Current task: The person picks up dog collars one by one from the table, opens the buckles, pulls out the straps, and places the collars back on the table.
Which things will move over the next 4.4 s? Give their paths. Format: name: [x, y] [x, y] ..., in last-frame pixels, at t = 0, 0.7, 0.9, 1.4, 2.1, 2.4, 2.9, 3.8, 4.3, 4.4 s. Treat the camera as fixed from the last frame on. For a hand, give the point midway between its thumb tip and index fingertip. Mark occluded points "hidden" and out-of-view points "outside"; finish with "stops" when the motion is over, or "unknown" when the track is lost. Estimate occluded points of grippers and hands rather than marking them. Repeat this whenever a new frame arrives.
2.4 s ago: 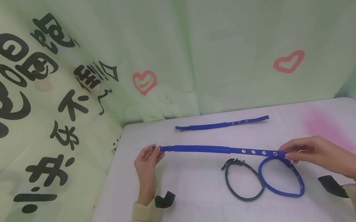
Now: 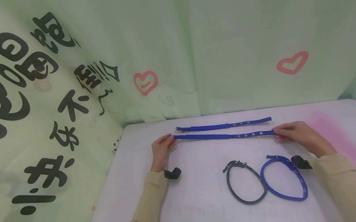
left hand: [177, 135] [179, 135] [179, 135] [179, 135] [172, 136] [179, 137] [197, 144] [223, 162] [231, 168] [231, 168]
right hand: [276, 130] [274, 129] [274, 128] [276, 128] [277, 122] [272, 125] [262, 137] [248, 161] [247, 165] [247, 165]

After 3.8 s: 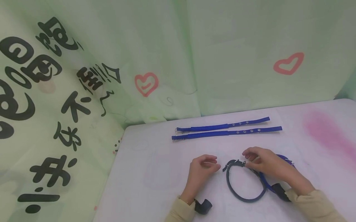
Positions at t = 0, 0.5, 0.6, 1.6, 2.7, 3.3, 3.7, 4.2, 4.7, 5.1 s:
black dog collar: [245, 181] [245, 181] [245, 181] [240, 175] [233, 175] stops
left hand: [223, 161] [230, 167] [231, 167] [225, 158] stops
right hand: [247, 160] [246, 164] [246, 164] [243, 156] [230, 155] [231, 153] [232, 150] stops

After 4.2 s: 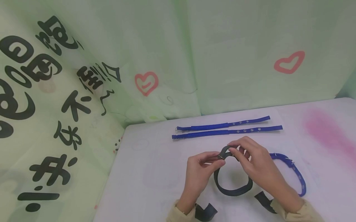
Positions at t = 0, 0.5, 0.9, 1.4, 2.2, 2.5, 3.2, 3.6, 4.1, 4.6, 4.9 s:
black dog collar: [233, 173] [234, 173] [234, 173] [233, 172] [228, 167] [227, 165] [229, 168] stops
left hand: [227, 155] [227, 156] [227, 155] [227, 156] [228, 152] [229, 151] [234, 154] [235, 154] [236, 155] stops

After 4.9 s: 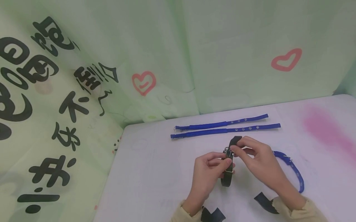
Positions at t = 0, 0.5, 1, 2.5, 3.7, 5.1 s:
black dog collar: [228, 165] [228, 164] [229, 165] [231, 167] [230, 164] [228, 174]
left hand: [234, 156] [232, 155] [233, 155] [229, 155] [216, 149] [202, 142]
right hand: [234, 148] [234, 147] [233, 147] [231, 151] [240, 149] [258, 145]

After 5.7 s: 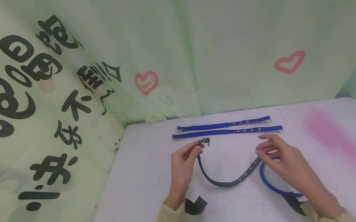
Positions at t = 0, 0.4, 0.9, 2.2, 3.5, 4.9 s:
black dog collar: [229, 180] [230, 182] [228, 183] [226, 182] [215, 169] [224, 171]
left hand: [204, 143] [207, 143] [208, 143] [202, 138] [190, 139] [181, 137]
right hand: [259, 145] [232, 154] [211, 158] [203, 166] [204, 164] [213, 162]

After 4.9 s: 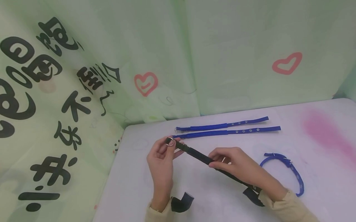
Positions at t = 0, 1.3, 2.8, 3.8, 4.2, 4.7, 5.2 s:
black dog collar: [222, 171] [225, 159] [220, 153] [222, 148] [223, 147] [224, 145] [225, 142]
left hand: [180, 138] [167, 136] [159, 138] [161, 141] [161, 141] [164, 140] [169, 139]
right hand: [212, 162] [239, 160] [268, 156] [281, 149] [284, 146] [284, 141] [280, 135]

